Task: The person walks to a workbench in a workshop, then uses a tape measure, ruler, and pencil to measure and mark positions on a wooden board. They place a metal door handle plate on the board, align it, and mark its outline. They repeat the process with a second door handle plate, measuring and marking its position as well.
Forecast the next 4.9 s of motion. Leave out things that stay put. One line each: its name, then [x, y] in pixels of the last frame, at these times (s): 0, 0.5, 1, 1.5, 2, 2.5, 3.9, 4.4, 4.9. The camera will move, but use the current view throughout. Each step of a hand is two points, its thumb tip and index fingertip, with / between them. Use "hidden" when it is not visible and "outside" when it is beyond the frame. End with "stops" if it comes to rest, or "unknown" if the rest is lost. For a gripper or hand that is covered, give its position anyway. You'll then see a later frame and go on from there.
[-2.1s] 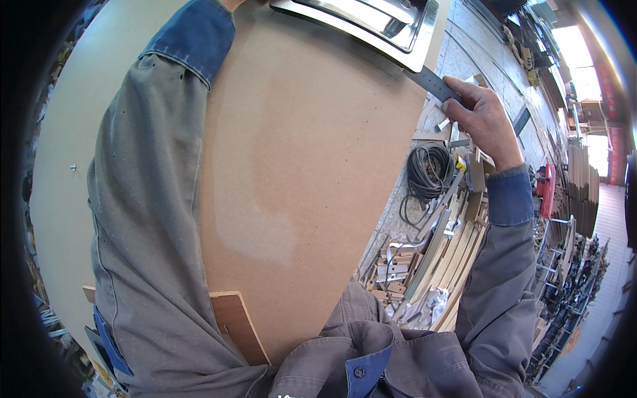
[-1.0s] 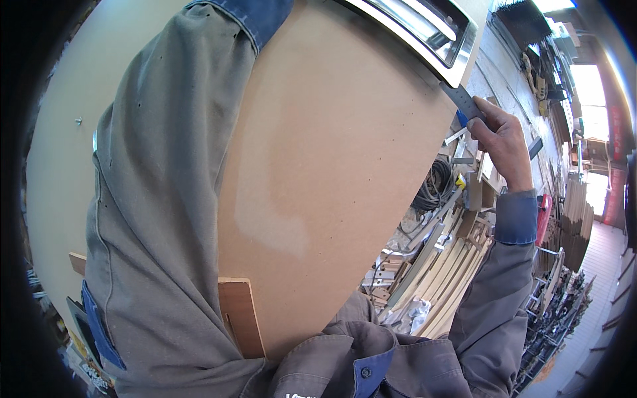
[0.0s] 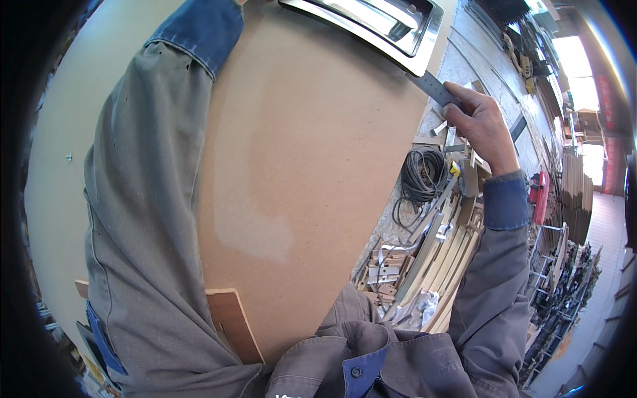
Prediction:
stainless steel recessed door handle plate: [373, 22] [369, 19] [370, 21] [369, 19] [369, 18] [365, 14] [344, 12] [320, 9] [343, 21]
steel try square ruler: [453, 102] [452, 102] [453, 103] [452, 103] [451, 102] [448, 104] [401, 228] [424, 215] [413, 200]
right hand: [446, 109]/[442, 86] [446, 108]/[441, 86] [446, 107]/[441, 85] [447, 107]/[442, 84] [446, 106]/[441, 84] [444, 108]/[440, 86] [408, 237]/[403, 232] [428, 218]/[426, 221] [419, 204]/[415, 201]

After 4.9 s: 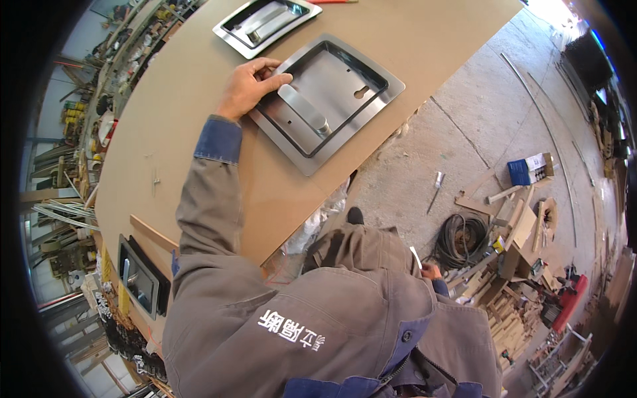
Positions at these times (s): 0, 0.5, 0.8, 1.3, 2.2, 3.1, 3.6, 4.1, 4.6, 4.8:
stainless steel recessed door handle plate: [326, 99] [328, 104] [325, 105] [246, 135] [249, 143] [243, 147] [248, 149] [226, 127] stops
steel try square ruler: [419, 264] [510, 146] [527, 34] outside outside stops
blue and red tape measure: outside outside outside outside outside outside outside [269, 24] [219, 77] [225, 87]
red carpenter pencil: [333, 2] [333, 2] [333, 2] [333, 2] [319, 5] stops
left hand: [289, 78]/[283, 68] [287, 88]/[278, 73] [283, 85]/[276, 70] [212, 122]/[205, 112] [188, 137]/[183, 133] [170, 151]/[174, 149] [168, 160]/[175, 156] [269, 82]/[253, 70] [268, 74]/[258, 73] [275, 78]/[264, 79]
right hand: [417, 269]/[417, 265] [502, 145]/[504, 135] [520, 22]/[515, 3] outside [337, 8]/[334, 5] outside outside outside/[281, 7] [286, 22]/[267, 29] [279, 32]/[260, 24]

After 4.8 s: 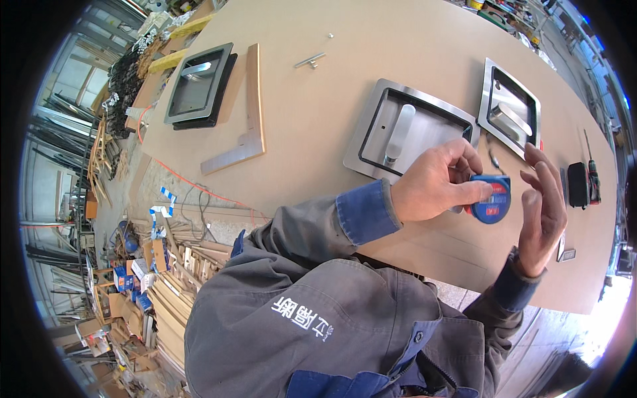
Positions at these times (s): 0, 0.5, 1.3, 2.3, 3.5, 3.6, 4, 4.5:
stainless steel recessed door handle plate: [413, 134] [413, 134] [411, 144] [432, 126] [419, 139] [421, 140] [436, 124] [427, 85]
blue and red tape measure: [489, 198] [475, 217] [524, 194] [532, 199] [524, 198] [524, 198] [521, 196] [490, 201]
left hand: [486, 194]/[479, 174] [479, 205]/[466, 194] [414, 207]/[430, 187] [420, 60]/[429, 64] [411, 65]/[419, 69] [412, 66]/[420, 72] [411, 51]/[429, 65] [403, 29]/[423, 40]
right hand: [526, 187]/[528, 156] [459, 219]/[475, 169] [530, 167]/[519, 173] [534, 171]/[531, 187] [524, 172]/[520, 179] [523, 172]/[521, 180] [524, 167]/[517, 182] [488, 169]/[479, 185]

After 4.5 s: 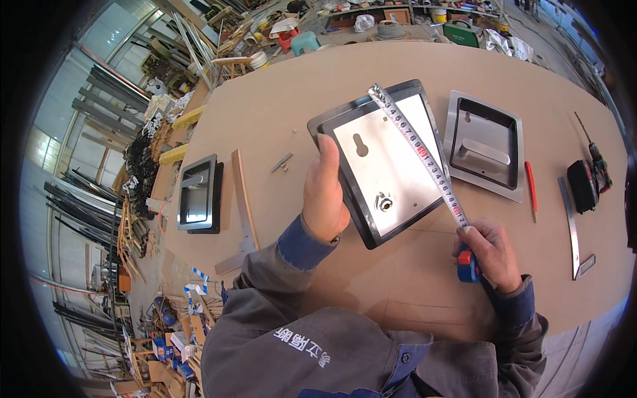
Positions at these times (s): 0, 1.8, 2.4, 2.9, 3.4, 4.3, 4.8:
stainless steel recessed door handle plate: [383, 164] [379, 163] [358, 156] [426, 257] [434, 257] [438, 260] [438, 260]
blue and red tape measure: [468, 266] [450, 273] [510, 239] [562, 226] [551, 220] [545, 220] [541, 225]
left hand: [325, 136]/[360, 126] [327, 134]/[349, 120] [320, 145]/[319, 124] [434, 312]/[432, 300] [457, 321]/[471, 302] [410, 235]/[404, 235] [428, 260]/[423, 220]
right hand: [466, 229]/[460, 247] [448, 241]/[444, 258] [513, 199]/[501, 211] [569, 190]/[560, 193] [556, 190]/[548, 187] [544, 191]/[538, 189] [541, 196]/[538, 207]

